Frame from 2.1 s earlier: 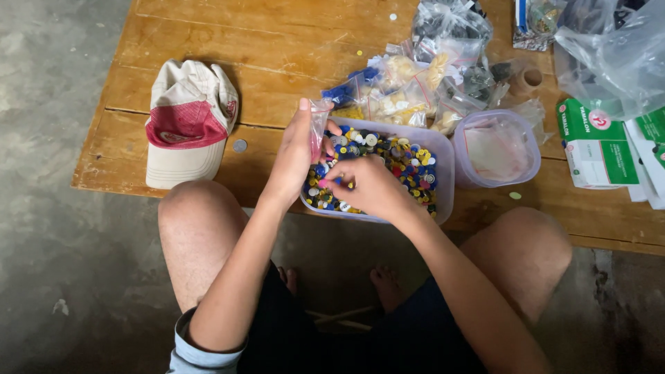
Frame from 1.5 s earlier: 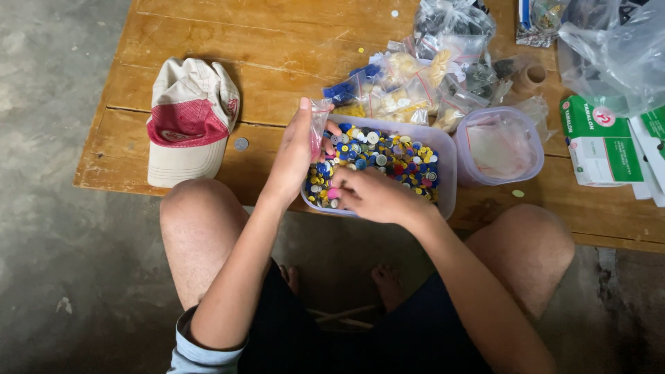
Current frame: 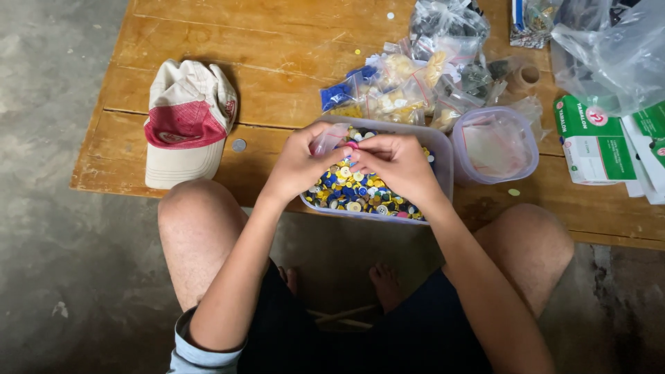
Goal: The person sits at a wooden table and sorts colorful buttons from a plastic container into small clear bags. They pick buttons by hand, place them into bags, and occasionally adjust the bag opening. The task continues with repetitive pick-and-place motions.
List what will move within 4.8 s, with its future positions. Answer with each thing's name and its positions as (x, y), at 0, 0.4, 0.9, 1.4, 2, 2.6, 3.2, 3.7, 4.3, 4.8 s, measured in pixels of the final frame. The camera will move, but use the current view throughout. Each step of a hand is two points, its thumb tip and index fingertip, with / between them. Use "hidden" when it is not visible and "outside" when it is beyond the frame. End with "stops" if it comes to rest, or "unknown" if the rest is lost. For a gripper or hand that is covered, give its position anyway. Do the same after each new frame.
small clear zip bag of pink buttons: (328, 139) (325, 139) (323, 136) (326, 133) (327, 138) (323, 136) (311, 129) (329, 137) (336, 151) (297, 129)
pink button: (352, 145) (352, 145) (352, 149) (354, 144) (355, 141) (354, 143) (345, 135) (366, 136) (353, 153) hidden
left hand: (347, 152)/(346, 134) (346, 150)/(346, 137) (345, 145)/(344, 132) (350, 140)/(347, 151) (353, 144)/(354, 137) (348, 141)/(348, 146) (347, 142)/(336, 129) (358, 135)/(359, 127) (361, 160)/(359, 158) (273, 95)/(317, 108)
right hand: (353, 157)/(349, 150) (357, 150)/(354, 145) (356, 160)/(350, 134) (362, 148)/(349, 126) (361, 149)/(348, 126) (360, 147)/(348, 124) (363, 148)/(358, 137) (376, 134)/(372, 126) (365, 146)/(353, 138) (331, 159)/(327, 149)

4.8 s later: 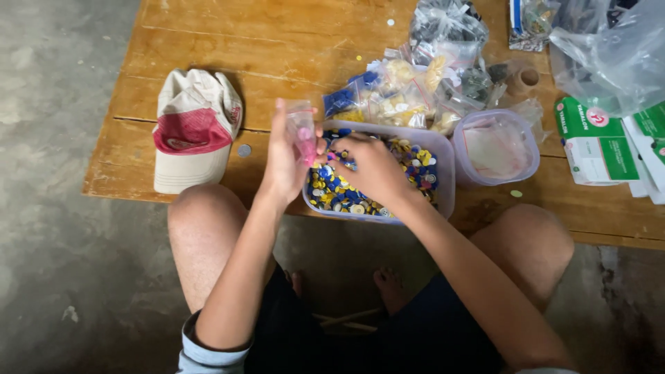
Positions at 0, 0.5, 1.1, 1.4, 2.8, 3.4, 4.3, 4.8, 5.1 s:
small clear zip bag of pink buttons: (302, 133) (316, 138) (327, 139) (323, 138) (315, 139) (308, 143) (344, 152) (341, 153) (337, 150)
pink button: (332, 157) (347, 146) (354, 140) (352, 138) hidden hidden hidden hidden hidden
pink button: hidden hidden hidden hidden hidden hidden (368, 160) (369, 157) (372, 139)
left hand: (279, 100)/(321, 112) (340, 141)/(334, 135) (352, 146)/(353, 146) (349, 141)/(348, 138) (305, 111)/(323, 128) (291, 107)/(315, 126) (360, 160)/(362, 152) (350, 150)/(360, 146) (349, 149)/(357, 142)
right hand: (335, 162)/(332, 152) (345, 136)/(337, 132) (359, 146)/(353, 131) (363, 144)/(360, 134) (362, 160)/(353, 156) (343, 173)/(343, 173) (371, 162)/(369, 152) (376, 163)/(376, 154) (380, 148)/(373, 143)

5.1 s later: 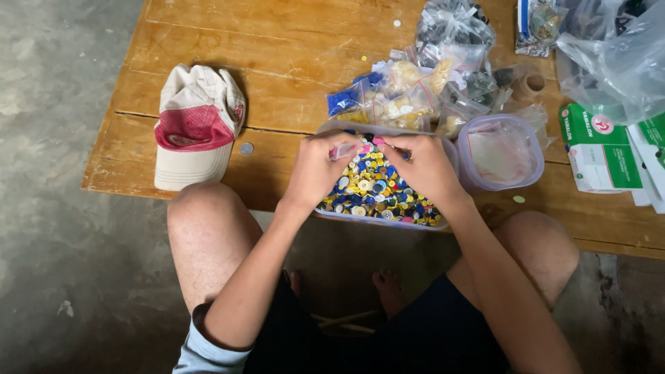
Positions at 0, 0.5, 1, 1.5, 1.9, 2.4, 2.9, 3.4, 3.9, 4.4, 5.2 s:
small clear zip bag of pink buttons: (343, 152) (344, 149) (358, 163) (351, 157) (347, 153) (343, 149) (343, 149) (341, 147) (353, 161) (353, 163) (371, 175)
pink button: (378, 141) (368, 153) (375, 173) (371, 165) (374, 164) (369, 160) (370, 155) (373, 151) (372, 155) (368, 163) hidden
left hand: (355, 151)/(363, 144) (367, 153)/(371, 145) (369, 166)/(376, 162) (367, 162)/(370, 160) (374, 161)/(375, 158) (369, 159)/(371, 155) (367, 155)/(369, 150) (370, 147)/(368, 142) (382, 171)/(374, 169) (381, 174)/(369, 165) (388, 182)/(377, 180)
right hand: (386, 151)/(379, 145) (379, 158)/(365, 154) (414, 175)/(421, 184) (383, 157)/(380, 160) (382, 155)/(375, 165) (374, 170)/(366, 155) (386, 156)/(379, 142) (377, 161)/(373, 144) (378, 154)/(371, 141) (377, 163)/(367, 161) (407, 172)/(413, 163)

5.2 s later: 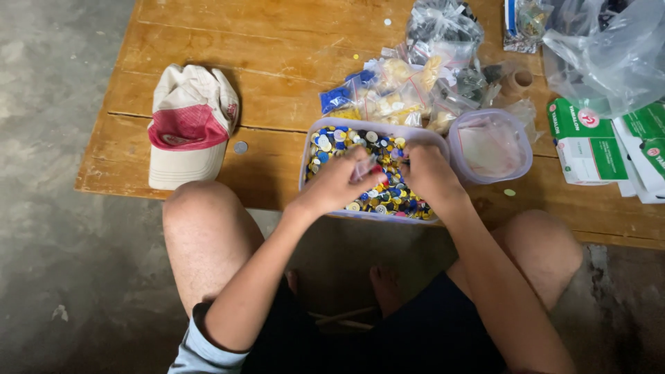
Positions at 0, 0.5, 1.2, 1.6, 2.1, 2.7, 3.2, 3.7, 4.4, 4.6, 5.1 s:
small clear zip bag of pink buttons: (364, 168) (378, 183) (392, 181) (374, 179) (393, 176) (380, 161) (378, 173) (375, 153) (395, 192) (400, 197) (403, 192)
left hand: (380, 175)/(370, 173) (377, 187)/(388, 181) (387, 186)/(393, 180) (366, 188)/(364, 183) (380, 178)/(386, 180) (379, 166)/(383, 168) (374, 178)/(373, 176) (395, 159)/(393, 151) (402, 210)/(405, 202) (404, 217)/(405, 208) (402, 204)/(407, 196)
right hand: (400, 167)/(406, 158) (394, 169)/(399, 158) (399, 159)/(411, 157) (416, 166)/(418, 148) (417, 175)/(421, 175) (411, 170)/(410, 168) (420, 172)/(427, 178) (423, 152)/(414, 155) (429, 202)/(432, 199) (428, 203)/(437, 202) (432, 174)/(434, 179)

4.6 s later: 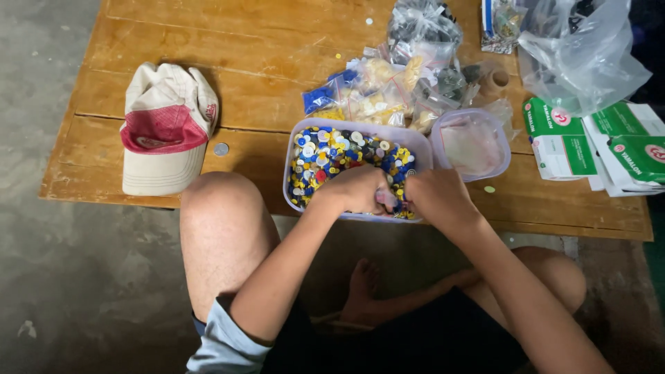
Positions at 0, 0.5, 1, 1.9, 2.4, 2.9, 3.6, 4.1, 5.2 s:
small clear zip bag of pink buttons: (384, 196) (388, 191) (363, 154) (365, 155) (356, 165) (360, 162) (325, 128) stops
pink button: hidden hidden (404, 167) (395, 172) (385, 160) hidden hidden hidden hidden
left hand: (388, 217)/(390, 207) (387, 203)/(391, 196) (373, 165)/(374, 161) (384, 157)/(378, 155) (368, 182)/(357, 167) (369, 179)/(364, 159) (324, 103)/(327, 94) (343, 117)/(326, 104) (336, 112)/(330, 109)
right hand: (412, 202)/(420, 201) (415, 173)/(418, 178) (401, 154)/(390, 143) (386, 159)/(383, 165) (389, 145)/(378, 123) (370, 148)/(361, 117) (367, 184)/(383, 168) (371, 167)/(355, 150) (357, 160)/(369, 138)

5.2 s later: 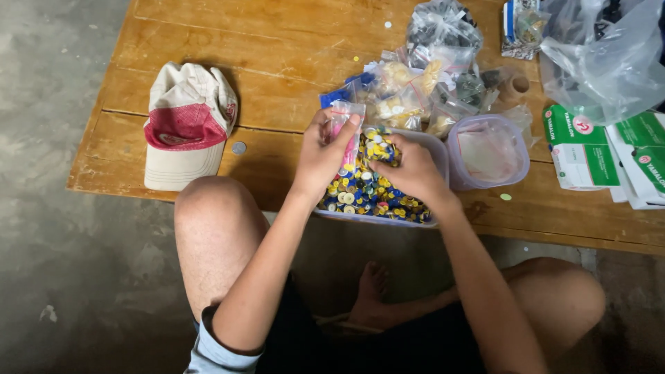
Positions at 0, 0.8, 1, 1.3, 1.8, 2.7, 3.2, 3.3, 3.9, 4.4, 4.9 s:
small clear zip bag of pink buttons: (346, 132) (366, 158) (374, 172) (376, 166) (321, 125) (315, 124) (312, 123) (313, 123) (325, 124) (321, 122) (341, 145)
left hand: (356, 114)/(348, 111) (379, 167)/(373, 156) (383, 186)/(380, 167) (386, 175)/(384, 164) (311, 105)/(327, 96) (293, 97)/(332, 107) (298, 100)/(324, 106) (296, 99)/(325, 104) (315, 96)/(334, 106) (305, 97)/(332, 100) (369, 153)/(356, 144)
right hand: (373, 162)/(386, 140) (401, 168)/(403, 166) (401, 172)/(403, 169) (410, 168)/(403, 163) (316, 198)/(329, 159) (326, 173)/(331, 146) (358, 196)/(355, 184) (362, 189)/(357, 178) (324, 172)/(354, 155) (358, 211)/(377, 150) (370, 201)/(376, 161)

